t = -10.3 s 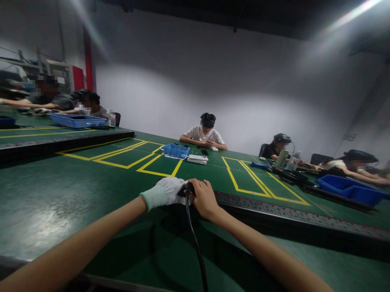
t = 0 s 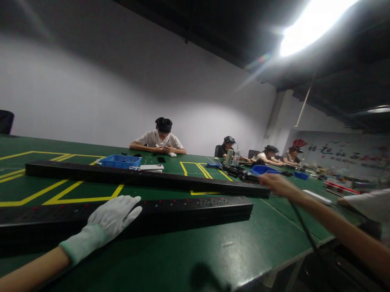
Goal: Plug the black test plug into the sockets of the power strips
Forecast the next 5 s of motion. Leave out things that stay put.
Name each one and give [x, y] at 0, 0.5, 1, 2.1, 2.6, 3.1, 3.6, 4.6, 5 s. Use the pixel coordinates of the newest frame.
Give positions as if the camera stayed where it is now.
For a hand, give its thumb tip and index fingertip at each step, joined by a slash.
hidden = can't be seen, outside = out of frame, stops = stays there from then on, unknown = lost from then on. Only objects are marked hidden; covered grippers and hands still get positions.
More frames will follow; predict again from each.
black test plug with cable: hidden [228, 198] [229, 201] hidden [194, 209] [200, 211] [205, 210] [197, 205] [199, 207]
long black power strip: [104, 221] [105, 215] [97, 222] [66, 224] [70, 223] stops
left hand: [138, 210]/[139, 199] [193, 206]/[184, 198] [228, 214]/[216, 198] [197, 224]/[191, 204] [194, 221]/[194, 197] [205, 217]/[212, 208] [200, 210]/[207, 204] [194, 209]/[193, 206] [198, 211]/[194, 206]

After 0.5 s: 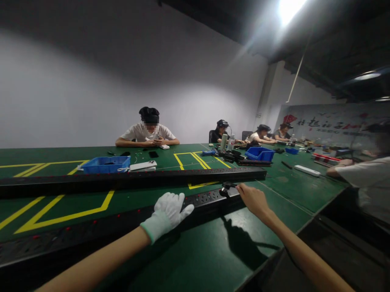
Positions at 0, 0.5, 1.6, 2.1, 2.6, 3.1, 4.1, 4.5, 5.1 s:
black test plug with cable: [228, 191] [230, 195] hidden [194, 211] [200, 213] [205, 210] [196, 206] [198, 208] [197, 205]
long black power strip: [91, 239] [78, 255] [37, 267] [42, 263] stops
left hand: [192, 207]/[182, 198] [229, 208]/[216, 193] [199, 227]/[190, 204] [195, 224]/[192, 197] [207, 219]/[213, 208] [200, 210]/[207, 202] [194, 210]/[192, 205] [198, 211]/[194, 205] [204, 209]/[196, 198]

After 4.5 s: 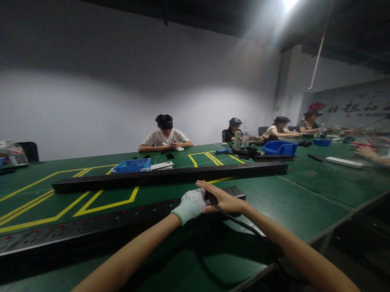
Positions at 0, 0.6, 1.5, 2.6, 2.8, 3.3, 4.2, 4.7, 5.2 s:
left hand: [210, 200]/[206, 196] [216, 199]/[208, 189] [213, 199]/[207, 194] [213, 199]/[209, 191] [214, 199]/[209, 190] [210, 201]/[206, 194] [212, 208]/[202, 199] stops
right hand: [207, 210]/[199, 185] [221, 174]/[206, 175] [220, 184]/[220, 191] [221, 184]/[225, 192] [222, 183]/[224, 188] [212, 202]/[205, 193] [208, 195]/[204, 191] [202, 195]/[205, 192] [203, 195]/[206, 192]

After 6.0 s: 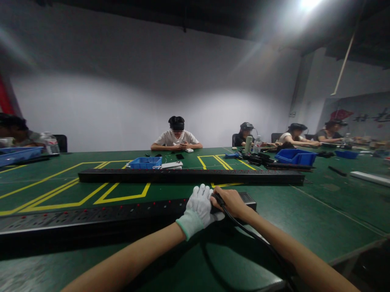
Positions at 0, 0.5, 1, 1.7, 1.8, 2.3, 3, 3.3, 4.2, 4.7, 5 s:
left hand: [223, 215]/[211, 191] [223, 217]/[213, 189] [218, 216]/[214, 193] [219, 211]/[216, 197] stops

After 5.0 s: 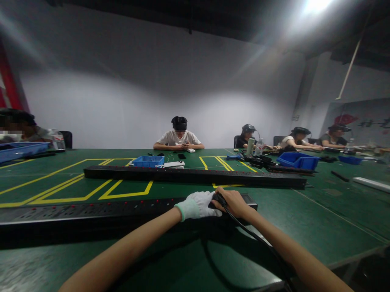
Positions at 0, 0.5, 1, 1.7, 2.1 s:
black test plug with cable: [217, 199] [217, 199] [217, 199] [223, 190] [219, 195]
right hand: [214, 201]/[216, 195] [214, 201]/[216, 195] [214, 201]/[216, 195] [217, 189]/[218, 189] [217, 190]/[216, 192]

